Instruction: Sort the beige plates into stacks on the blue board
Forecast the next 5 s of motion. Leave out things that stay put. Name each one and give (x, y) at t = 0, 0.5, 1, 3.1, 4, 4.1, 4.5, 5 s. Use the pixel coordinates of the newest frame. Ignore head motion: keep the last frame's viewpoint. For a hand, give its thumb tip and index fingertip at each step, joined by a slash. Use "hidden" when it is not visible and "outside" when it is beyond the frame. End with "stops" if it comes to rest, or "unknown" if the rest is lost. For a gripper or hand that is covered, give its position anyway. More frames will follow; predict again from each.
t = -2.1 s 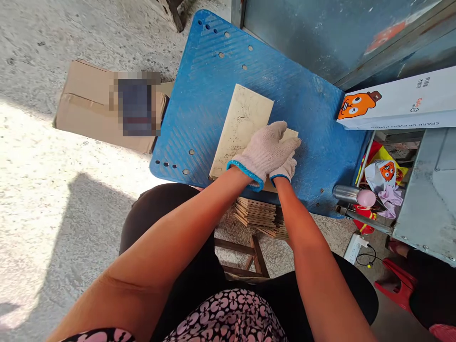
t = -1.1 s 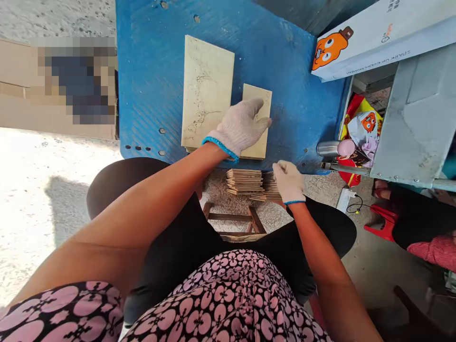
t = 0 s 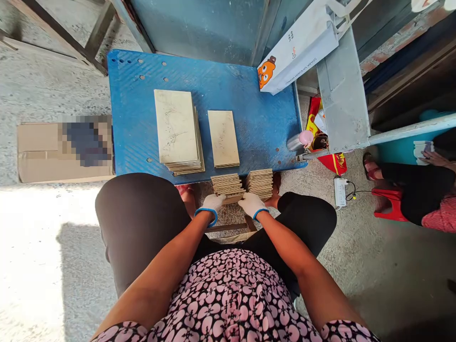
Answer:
small beige rectangular plate: (232, 199) (233, 198) (232, 200) (230, 136) (223, 136) (223, 135) (221, 134) (220, 132)
right hand: (238, 203)/(241, 203) (239, 203)/(242, 204) (239, 206)/(242, 208) (240, 132)/(237, 138) (232, 134)/(233, 136) (229, 135)/(230, 136) (228, 137)/(230, 136) (240, 186)/(242, 190)

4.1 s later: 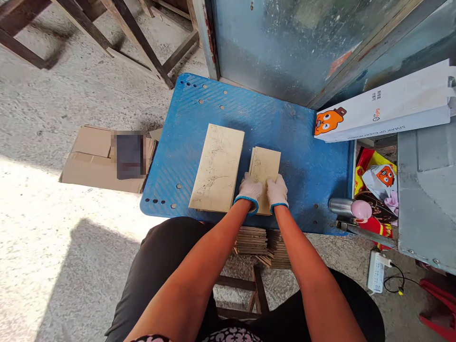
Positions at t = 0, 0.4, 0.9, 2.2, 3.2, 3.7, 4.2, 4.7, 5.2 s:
small beige rectangular plate: hidden hidden hidden (248, 259) (271, 228) (273, 190) (270, 183) (263, 180) (263, 178)
left hand: (259, 185)/(250, 175) (259, 186)/(253, 177) (264, 199)/(260, 185) (254, 232)/(256, 223) (266, 226)/(263, 230) (269, 187)/(267, 181) (271, 181)/(264, 176) (261, 175)/(256, 172) (268, 182)/(251, 172)
right hand: (270, 179)/(270, 177) (268, 180)/(270, 179) (268, 246)/(268, 251) (257, 271)/(256, 265) (303, 213)/(300, 217) (285, 180)/(281, 183) (277, 181)/(273, 183) (271, 178)/(269, 182) (273, 181)/(273, 181)

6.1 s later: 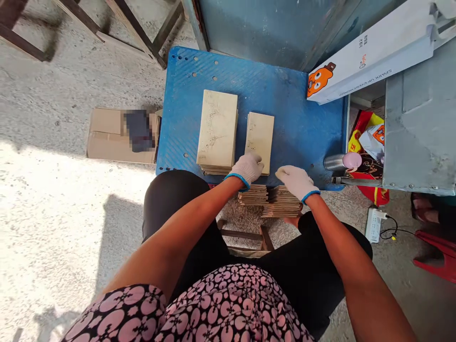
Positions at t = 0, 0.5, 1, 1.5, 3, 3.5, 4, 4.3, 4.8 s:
small beige rectangular plate: hidden (258, 207) (255, 209) (254, 215) (255, 217) (274, 221) (259, 165) (256, 149) (256, 146)
left hand: (260, 165)/(259, 164) (250, 210)/(251, 206) (245, 214)/(249, 208) (240, 220)/(244, 218) unknown
right hand: (276, 174)/(277, 178) (266, 209)/(267, 207) (266, 209)/(268, 207) (263, 218)/(263, 212) (265, 220)/(266, 216) (289, 207)/(288, 204) (311, 160)/(306, 160) (300, 154)/(295, 156) (299, 153)/(293, 156)

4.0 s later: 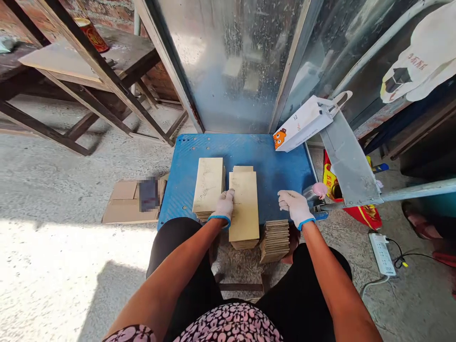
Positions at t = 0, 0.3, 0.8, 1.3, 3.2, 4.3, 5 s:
small beige rectangular plate: (244, 205) (243, 192) (244, 190) hidden (245, 188) stops
small beige rectangular plate: hidden hidden hidden hidden hidden (265, 262) (247, 248)
left hand: (235, 188)/(235, 194) (233, 180)/(234, 185) (234, 178)/(236, 183) unknown
right hand: (279, 194)/(278, 195) (272, 191)/(271, 194) stops

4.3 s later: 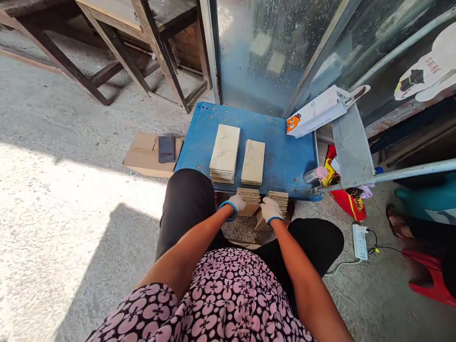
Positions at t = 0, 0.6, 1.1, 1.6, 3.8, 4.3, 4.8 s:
small beige rectangular plate: (262, 221) (248, 209) (245, 217) (255, 217) (254, 167) (251, 159) (249, 159)
right hand: (262, 206)/(260, 207) (255, 210)/(260, 199) (252, 219)/(252, 219) (267, 213)/(267, 215) unknown

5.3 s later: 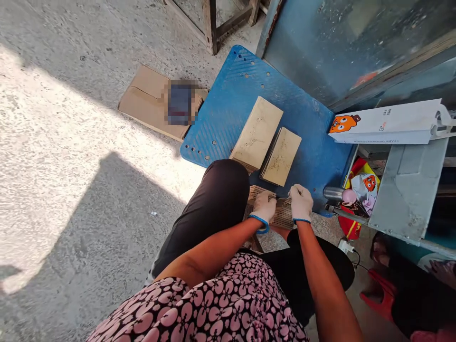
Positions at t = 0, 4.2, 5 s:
left hand: (272, 201)/(273, 195) (271, 186)/(274, 186) (272, 191)/(267, 182)
right hand: (293, 188)/(289, 191) (274, 167)/(301, 160) (268, 159)/(296, 153)

